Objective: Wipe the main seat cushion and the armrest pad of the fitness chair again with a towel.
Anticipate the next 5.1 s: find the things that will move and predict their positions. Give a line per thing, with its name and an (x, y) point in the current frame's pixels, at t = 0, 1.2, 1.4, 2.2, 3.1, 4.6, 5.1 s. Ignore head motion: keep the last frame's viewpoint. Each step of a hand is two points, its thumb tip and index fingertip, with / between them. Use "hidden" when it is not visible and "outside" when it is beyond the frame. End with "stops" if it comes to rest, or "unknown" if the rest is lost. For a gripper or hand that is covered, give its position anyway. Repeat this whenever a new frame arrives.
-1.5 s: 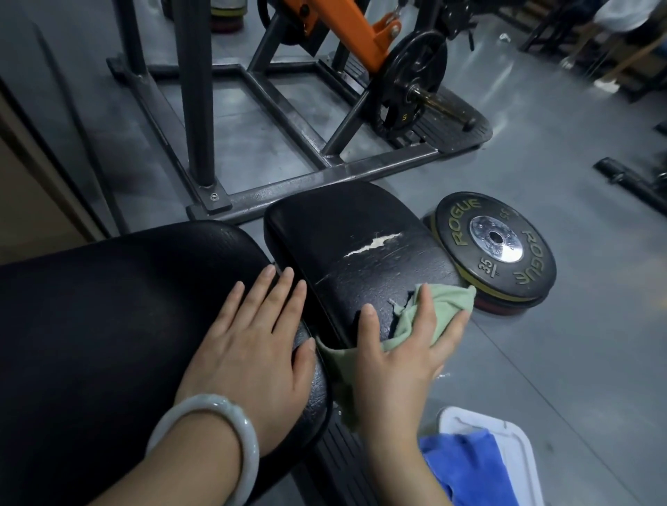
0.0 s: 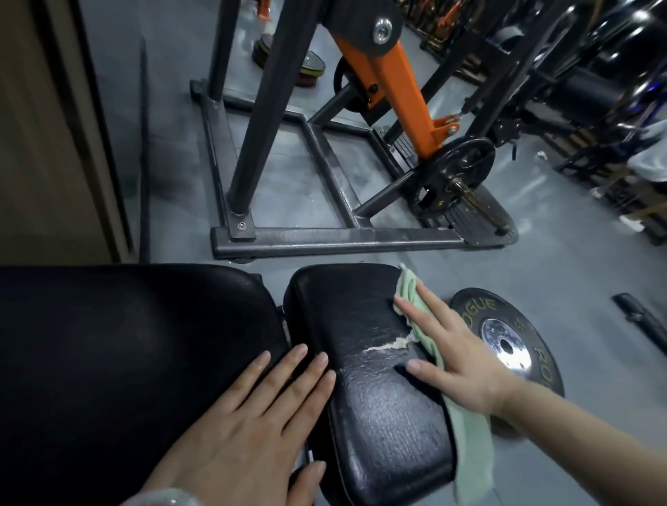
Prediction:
light green towel: (446, 376) (429, 355) (433, 375) (435, 376) (434, 368) (352, 326) (349, 314)
left hand: (315, 459)/(323, 370) (312, 450)/(318, 376) (310, 445)/(315, 379) stops
right hand: (405, 365)/(396, 293) (419, 428)/(401, 351) (397, 366)/(383, 303) (388, 319)/(380, 269) (387, 338)/(376, 279) (367, 351)/(331, 311) (335, 302)/(355, 252)

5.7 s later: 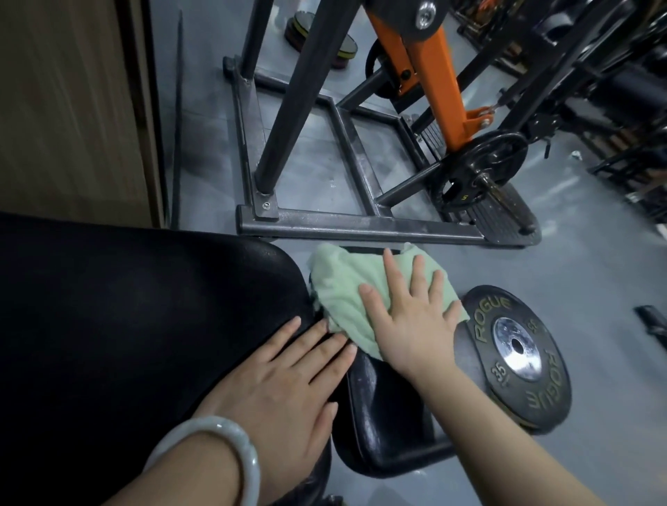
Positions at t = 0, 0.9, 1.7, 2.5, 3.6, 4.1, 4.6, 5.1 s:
light green towel: (377, 297) (387, 292) (376, 272) (380, 274) (380, 272) (375, 266) (366, 271) (349, 277)
left hand: (331, 407)/(340, 356) (406, 307)/(425, 274) (390, 284)/(424, 271) (419, 278)/(443, 279) (431, 279)/(451, 279) (385, 277)/(414, 272) (413, 272)/(437, 262) (385, 277)/(392, 243)
right hand: (365, 285)/(387, 247) (425, 337)/(444, 293) (407, 323)/(433, 292) (405, 324)/(433, 304) (400, 327)/(422, 305) (398, 332)/(421, 307) (399, 333)/(419, 307) (410, 335)/(429, 292)

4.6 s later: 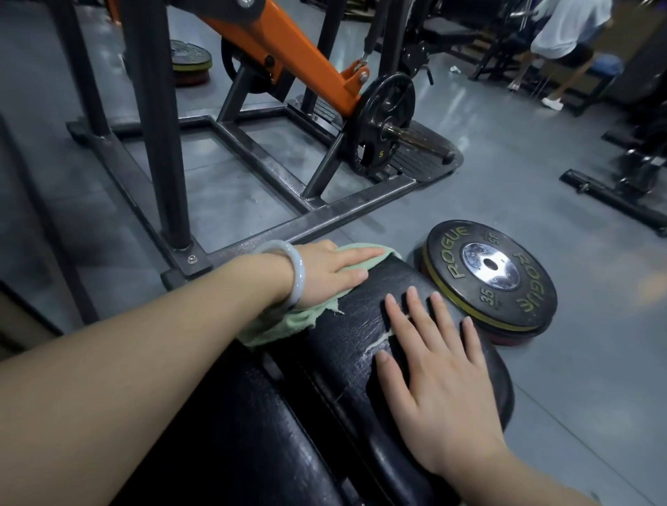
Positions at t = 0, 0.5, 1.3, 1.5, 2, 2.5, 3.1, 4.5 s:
light green towel: (318, 290) (300, 311) (351, 329) (344, 361) (401, 407) (384, 395) (361, 395) outside
left hand: (364, 267)/(383, 243) (338, 293)/(328, 251) (396, 370)/(393, 301) outside/(304, 377) outside/(227, 435) (273, 503)/(210, 433) (262, 502)/(202, 439) unknown
right hand: (380, 346)/(388, 302) (391, 351)/(389, 284) (438, 348)/(428, 285) (381, 366)/(377, 288) (360, 376)/(360, 307) (336, 400)/(323, 312) (314, 378)/(295, 304) outside

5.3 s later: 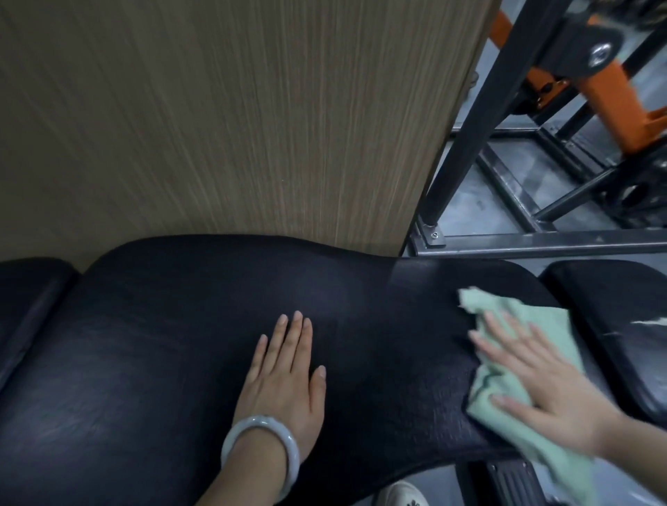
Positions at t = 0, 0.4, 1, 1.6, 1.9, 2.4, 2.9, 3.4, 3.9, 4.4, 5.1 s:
light green towel: (529, 381) (400, 334) (479, 365) (460, 372) (488, 349) (414, 369) (471, 377) (470, 382) (464, 381) (477, 401) (448, 408)
right hand: (481, 389)/(464, 331) (364, 349)/(352, 291) (440, 375)/(424, 320) (412, 360)/(416, 314) (437, 318)/(463, 285) (378, 357)/(395, 302) (443, 340)/(456, 304) (444, 358)/(458, 309) (441, 362)/(443, 310) (476, 372)/(490, 324) (461, 354)/(447, 340)

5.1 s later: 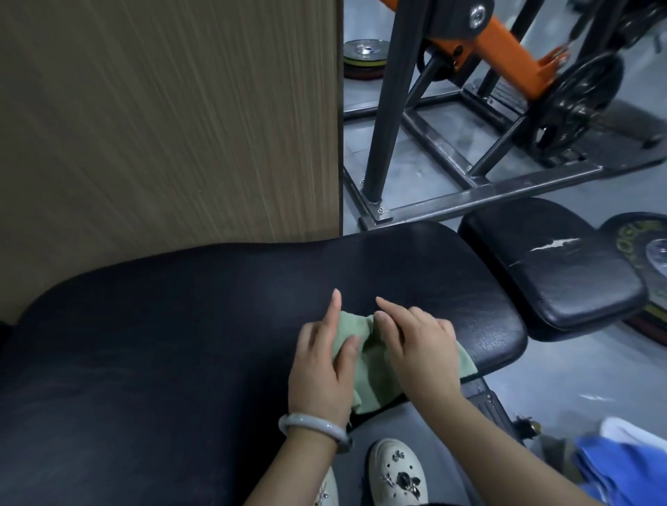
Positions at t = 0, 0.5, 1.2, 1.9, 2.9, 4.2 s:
light green towel: (375, 360) (416, 367) outside outside outside outside
left hand: (357, 334)/(323, 288) (387, 303)/(388, 266) outside outside outside/(649, 472) (646, 500)/(624, 458)
right hand: (379, 311)/(375, 303) (439, 325)/(439, 322) outside outside outside outside

